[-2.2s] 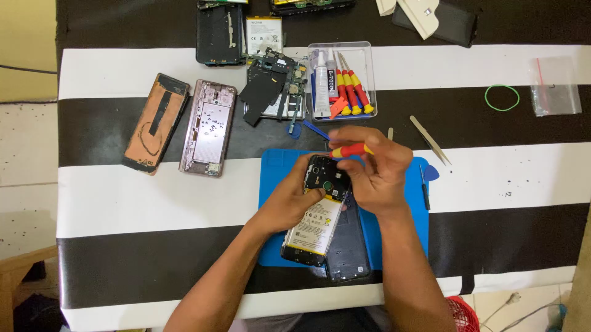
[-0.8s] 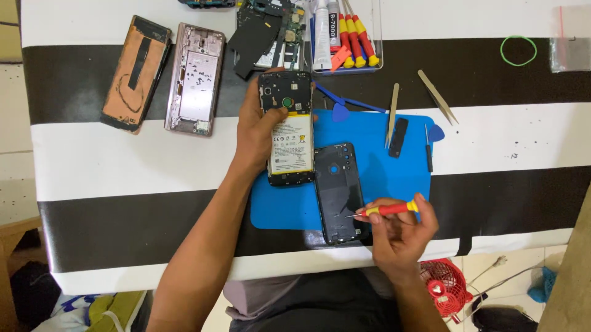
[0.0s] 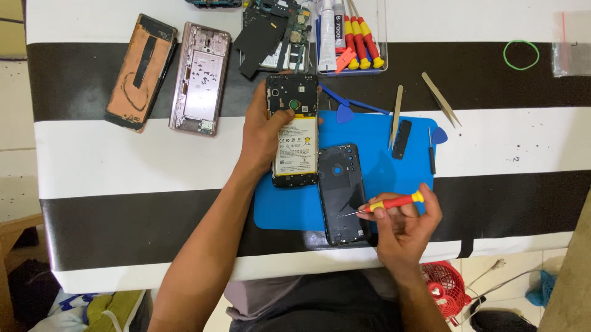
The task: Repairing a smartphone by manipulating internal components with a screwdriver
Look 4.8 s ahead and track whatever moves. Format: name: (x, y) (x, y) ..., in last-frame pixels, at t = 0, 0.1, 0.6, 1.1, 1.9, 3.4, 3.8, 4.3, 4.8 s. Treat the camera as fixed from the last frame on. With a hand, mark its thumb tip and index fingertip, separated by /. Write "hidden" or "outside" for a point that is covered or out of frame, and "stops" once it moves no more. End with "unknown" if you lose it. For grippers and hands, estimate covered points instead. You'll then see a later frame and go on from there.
opened smartphone with exposed battery: (294, 130) (294, 130) (310, 146) stops
red and yellow screwdriver: (388, 204) (391, 200) (404, 92) (351, 99) (345, 101) (346, 98) stops
left hand: (292, 109)/(288, 81) (292, 109)/(288, 80) (315, 136)/(320, 93) (300, 133)/(318, 86) (299, 133)/(317, 90) (301, 126)/(314, 97) (298, 118)/(312, 98) (297, 115)/(311, 97) (304, 114)/(311, 97)
right hand: (379, 212)/(420, 186) (382, 208)/(422, 182) (389, 95)/(476, 66) (341, 106)/(404, 77) (333, 109)/(391, 80) (333, 106)/(388, 72) (336, 104)/(392, 70) stops

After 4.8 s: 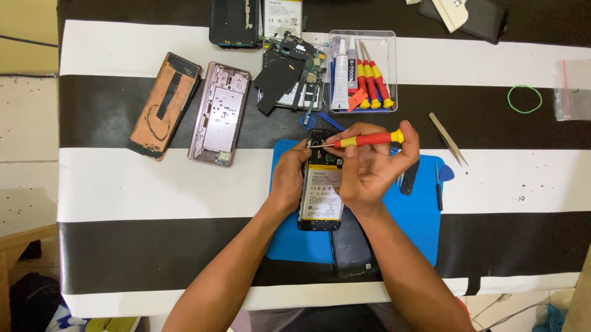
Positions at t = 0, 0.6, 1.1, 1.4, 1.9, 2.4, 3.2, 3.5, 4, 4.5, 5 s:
opened smartphone with exposed battery: (324, 180) (328, 180) (337, 181) (338, 181) (336, 181) (340, 181) (341, 180) (342, 179) (339, 178) stops
red and yellow screwdriver: (363, 140) (368, 137) (383, 129) (384, 130) (382, 132) (387, 132) (387, 124) (376, 132) (375, 135) stops
left hand: (317, 150)/(324, 133) (318, 151)/(328, 136) (322, 154)/(339, 132) (324, 154)/(342, 135) (322, 156)/(334, 140) (321, 154)/(335, 131) (324, 162)/(333, 142) (331, 156)/(340, 133) (325, 158)/(336, 137) (321, 161)/(333, 138) (323, 155)/(333, 136)
right hand: (353, 146)/(406, 119) (358, 142)/(414, 116) (375, 133)/(430, 109) (375, 135)/(431, 109) (374, 136)/(430, 110) (378, 137)/(437, 111) (381, 128)/(436, 104) (365, 137)/(425, 108) (365, 141)/(420, 111) (364, 139)/(417, 107) (363, 139)/(415, 108)

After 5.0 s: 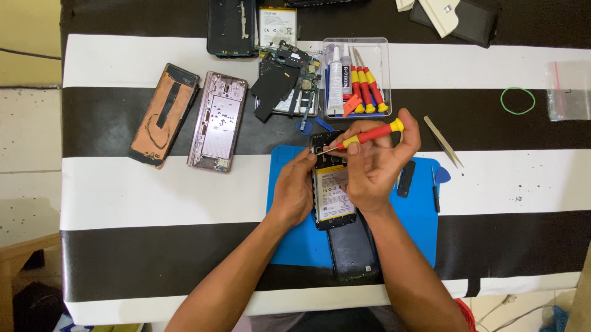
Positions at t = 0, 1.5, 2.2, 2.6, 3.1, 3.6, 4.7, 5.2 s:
red and yellow screwdriver: (365, 136) (347, 155) (346, 161) (342, 155) (339, 155) (340, 153) (336, 152) (335, 149)
left hand: (319, 159)/(329, 140) (328, 171)/(329, 143) (330, 175)/(334, 147) (326, 170)/(329, 145) stops
right hand: (356, 143)/(406, 111) (333, 155)/(359, 129) (329, 168)/(372, 147) (333, 166)/(360, 142) (330, 160)/(350, 142) (332, 165)/(356, 136) (320, 157)/(337, 134) (325, 155)/(344, 131)

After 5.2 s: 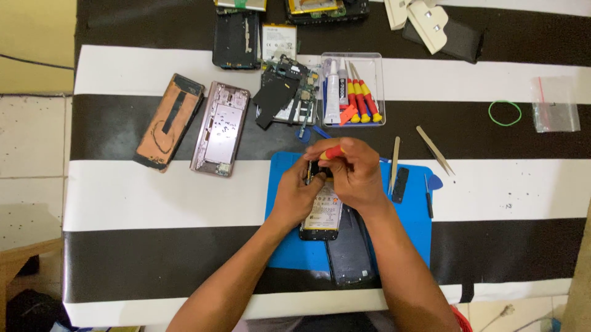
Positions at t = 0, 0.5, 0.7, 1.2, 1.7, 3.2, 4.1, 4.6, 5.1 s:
opened smartphone with exposed battery: (323, 194) (308, 177) (300, 165) (309, 168) (309, 169) (335, 188) (332, 195) stops
red and yellow screwdriver: (331, 153) (407, 160) (390, 218) (380, 242) (384, 238) (396, 136) (381, 144) (378, 147) (375, 147)
left hand: (322, 176)/(324, 157) (297, 159)/(300, 148) (295, 160)/(310, 130) (303, 169)/(313, 135) (303, 176)/(314, 137) (333, 183)/(330, 139) (331, 173)/(326, 148) (328, 170)/(324, 150) (325, 167)/(322, 151)
right hand: (322, 159)/(339, 136) (380, 167)/(444, 135) (373, 227)/(423, 188) (366, 251)/(408, 220) (369, 247)/(417, 215) (378, 137)/(439, 118) (358, 146)/(422, 128) (357, 148)/(419, 130) (354, 147)/(413, 130)

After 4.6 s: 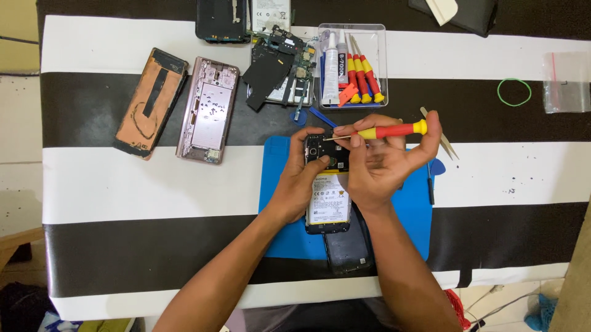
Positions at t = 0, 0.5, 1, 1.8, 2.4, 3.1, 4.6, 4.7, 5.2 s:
red and yellow screwdriver: (382, 132) (379, 132) (373, 134) (409, 132) (392, 129) (369, 133) (342, 145) (340, 149) (332, 151)
left hand: (326, 157)/(321, 134) (322, 153)/(320, 135) (316, 147)/(316, 135) (311, 145)/(312, 139) (299, 141)/(300, 138) (307, 149)/(316, 136) (316, 166)/(315, 133) (315, 167)/(313, 134) (314, 169)/(313, 137)
right hand: (358, 133)/(429, 114) (355, 133)/(423, 113) (350, 135)/(415, 115) (385, 128)/(463, 118) (369, 131)/(436, 109) (346, 135)/(412, 114) (324, 149)/(362, 123) (324, 153)/(357, 132) (322, 155)/(333, 145)

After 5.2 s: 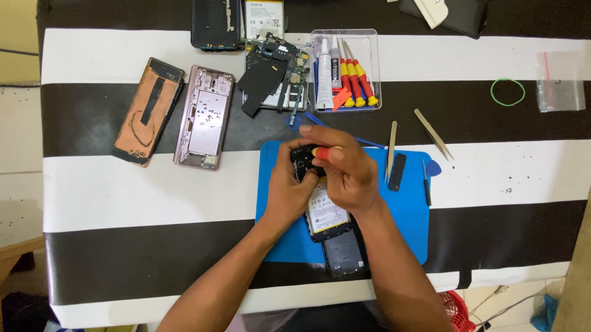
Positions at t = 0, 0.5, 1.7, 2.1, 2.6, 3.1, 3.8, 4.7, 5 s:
opened smartphone with exposed battery: (322, 192) (320, 192) (320, 198) (318, 201) (311, 208) (311, 208) (284, 170) (278, 155) (276, 153)
red and yellow screwdriver: (323, 154) (329, 152) (336, 150) (344, 145) (332, 157) (341, 155) (381, 238) (368, 256) (401, 195)
left hand: (309, 173)/(308, 141) (308, 171)/(308, 140) (309, 175)/(312, 145) (311, 177)/(311, 145) (307, 178)/(311, 146) (304, 179)/(305, 144) (270, 148)/(272, 132) (265, 145)/(265, 126) (270, 144)/(272, 124)
right hand: (314, 158)/(324, 149) (315, 156)/(336, 147) (317, 159)/(345, 137) (331, 152)/(368, 125) (327, 158)/(339, 147) (330, 155)/(362, 144) (370, 248)/(405, 221) (356, 268)/(382, 230) (382, 204)/(433, 174)

